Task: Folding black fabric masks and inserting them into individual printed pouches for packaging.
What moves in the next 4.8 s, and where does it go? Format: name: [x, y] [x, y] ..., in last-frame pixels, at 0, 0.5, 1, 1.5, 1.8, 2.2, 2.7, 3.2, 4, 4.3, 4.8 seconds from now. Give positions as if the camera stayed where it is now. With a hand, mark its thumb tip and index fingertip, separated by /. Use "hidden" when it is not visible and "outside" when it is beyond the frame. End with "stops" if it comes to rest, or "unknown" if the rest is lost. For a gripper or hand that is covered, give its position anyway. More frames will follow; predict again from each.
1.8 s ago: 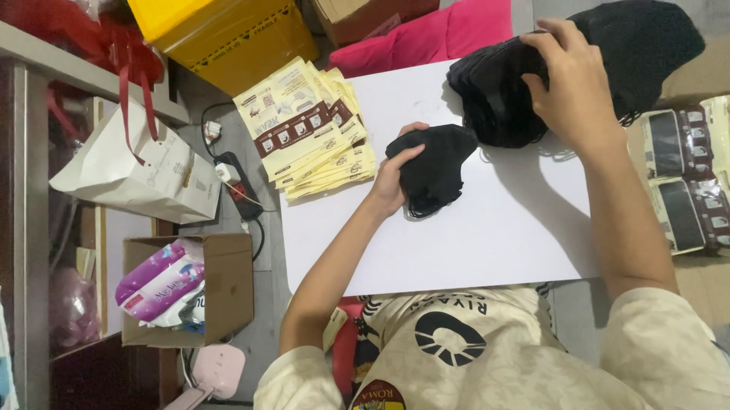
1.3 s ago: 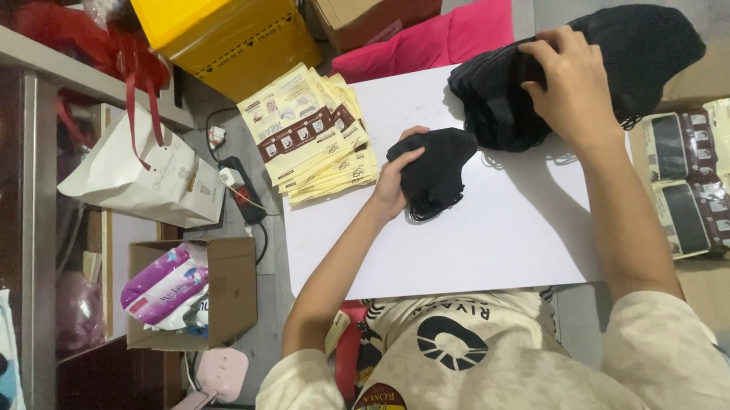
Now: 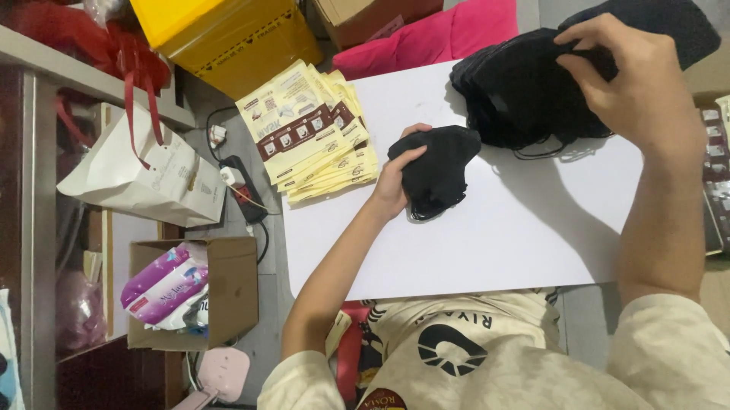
black fabric mask: [545, 85] [473, 170] [437, 168] [436, 171] hidden hidden hidden hidden hidden hidden hidden
black fabric mask: hidden hidden hidden hidden hidden hidden [509, 87] [509, 87] [513, 84] [516, 83] [506, 162]
right hand: [565, 60]/[568, 38] [494, 151]/[486, 135] [452, 139]/[457, 136] [452, 141]/[470, 133] [451, 151]/[458, 124] [454, 155]/[459, 128] [533, 76]/[533, 44] [525, 85]/[527, 28] [539, 59]/[545, 59] [544, 65]/[545, 57] [525, 141]/[527, 126]

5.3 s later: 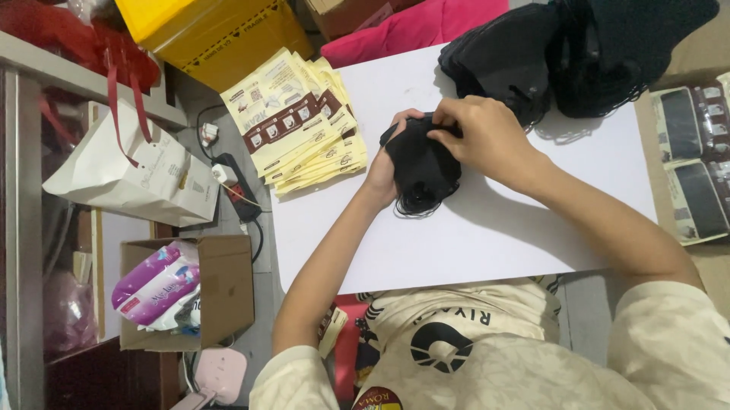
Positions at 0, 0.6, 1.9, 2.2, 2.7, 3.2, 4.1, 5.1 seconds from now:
black fabric mask: hidden hidden hidden [494, 66] [494, 66] [495, 68] [507, 64] [425, 164]
left hand: [396, 119]/[418, 116] [408, 128]/[415, 114] [412, 132]/[417, 118] [408, 130]/[416, 116] [408, 129]/[416, 115] [410, 129]/[416, 116] [409, 130]/[417, 117] [398, 126]/[418, 118]
right hand: [440, 135]/[439, 124] [438, 124]/[443, 110] [474, 96]/[481, 80] [523, 49]/[524, 21] [516, 53]/[510, 14] [515, 50]/[507, 17] [524, 37]/[525, 31] [428, 128]/[438, 121]

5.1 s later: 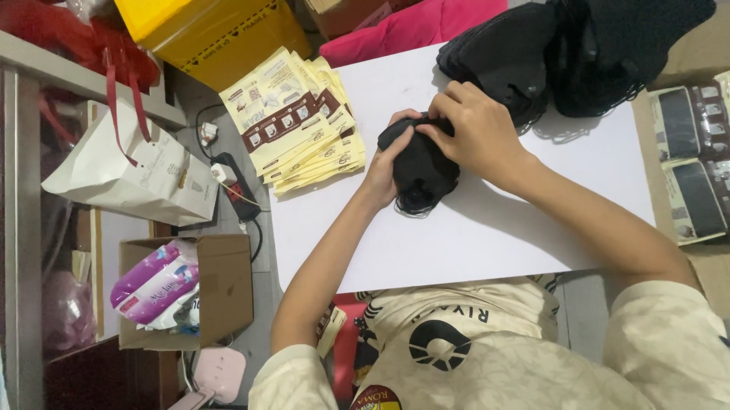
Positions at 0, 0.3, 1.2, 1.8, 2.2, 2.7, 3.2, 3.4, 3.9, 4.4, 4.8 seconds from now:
stack of black fabric masks: [422, 161] [422, 152] [437, 143] [431, 152] [434, 151] [427, 147] [419, 154] stops
left hand: [398, 124]/[418, 116] [403, 123]/[412, 108] [417, 146]/[417, 111] [425, 163]/[425, 144] [421, 159]/[427, 142] [428, 154]/[426, 104] [405, 132]/[410, 108] stops
right hand: [427, 126]/[438, 118] [431, 118]/[441, 104] [446, 137]/[452, 108] [426, 163]/[425, 118] [435, 164]/[428, 129] [438, 139]/[439, 128] [500, 61]/[496, 26] [518, 51]/[512, 2] [523, 36]/[518, 10] [523, 20]/[523, 16] [515, 24]/[521, 11]

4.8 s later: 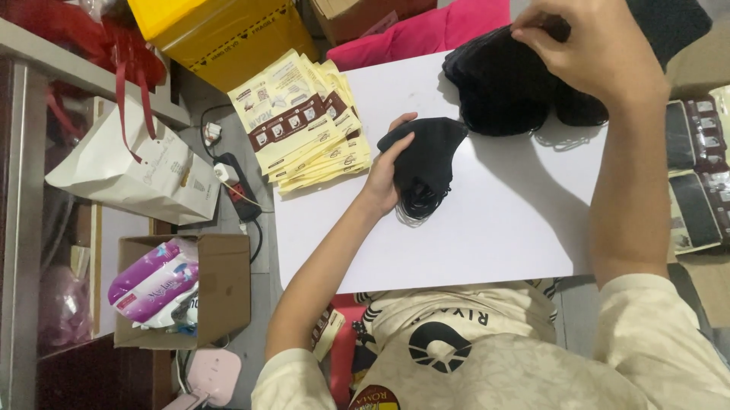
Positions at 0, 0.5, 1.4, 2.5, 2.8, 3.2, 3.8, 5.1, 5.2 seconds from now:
black fabric mask: [504, 72] [424, 169] [422, 161] hidden hidden hidden hidden hidden hidden
left hand: [411, 136]/[419, 114] [400, 126]/[421, 118] [406, 135]/[414, 119] [428, 166]/[426, 139] [424, 162]/[420, 138] [424, 153]/[420, 131] [430, 156]/[421, 130] [439, 165]/[424, 130] [437, 165]/[423, 130]
right hand: [518, 35]/[525, 23] [422, 140]/[429, 131] [428, 145]/[434, 118] [448, 158]/[430, 142] [437, 166]/[417, 124] [434, 173]/[431, 155] [447, 168]/[442, 166] stops

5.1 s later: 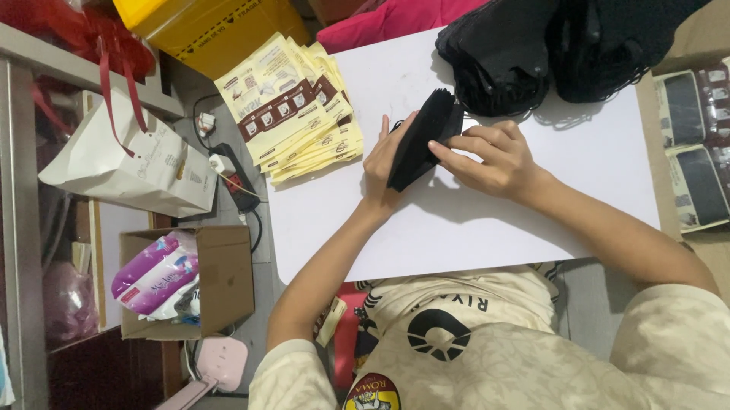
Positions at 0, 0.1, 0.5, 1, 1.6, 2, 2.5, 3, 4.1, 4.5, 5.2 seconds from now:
stack of black fabric masks: [423, 139] [423, 139] [425, 140] [423, 140] [424, 140] [424, 140] [425, 142] [423, 140] [426, 165] stops
left hand: [432, 150]/[415, 113] [430, 150]/[414, 114] [432, 149]/[416, 113] [428, 150]/[414, 113] [427, 150]/[414, 112] [426, 149]/[417, 111] [428, 148]/[418, 112] [427, 151]/[415, 112] [417, 144]/[421, 106] [404, 129]/[416, 110] [407, 133]/[415, 118]
right hand: [442, 153]/[431, 149] [443, 152]/[432, 150] [442, 152]/[430, 148] [440, 155]/[433, 150] [438, 156]/[431, 150] [440, 154]/[429, 150] [437, 157]/[426, 148] [436, 156]/[429, 150] [433, 154]/[429, 112] [506, 42]/[490, 0] [522, 19]/[522, 8]

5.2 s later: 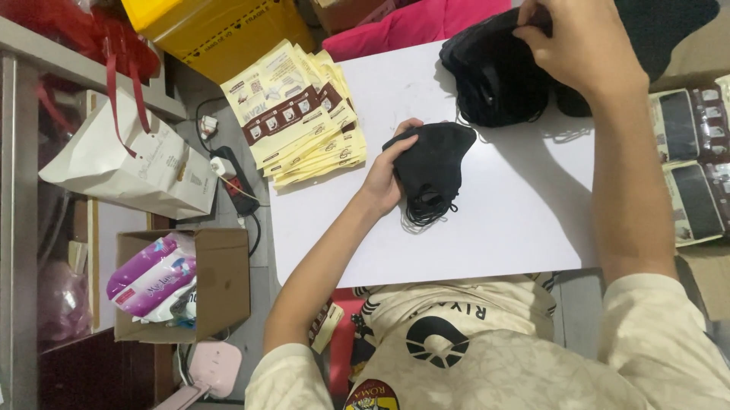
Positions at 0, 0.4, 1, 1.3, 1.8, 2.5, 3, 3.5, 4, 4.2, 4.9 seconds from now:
stack of black fabric masks: [430, 167] [428, 168] [426, 172] [426, 170] [429, 148] [431, 159] [426, 158] stops
black fabric mask: [500, 63] [484, 104] [426, 163] [429, 165] hidden hidden hidden hidden hidden hidden hidden
left hand: [414, 140]/[422, 125] [416, 137]/[424, 125] [382, 120]/[422, 125] [416, 142]/[420, 125] [415, 139]/[417, 110] [415, 197]/[426, 108] [421, 146]/[420, 109] [411, 147]/[414, 116] stops
right hand: [528, 33]/[528, 22] [503, 82]/[499, 58] [435, 135]/[438, 130] [435, 134]/[439, 121] [450, 134]/[457, 110] [455, 149]/[455, 129] [451, 139]/[457, 120] [445, 143]/[445, 115] [484, 72]/[476, 49] [506, 57]/[495, 17] [513, 36]/[517, 19]

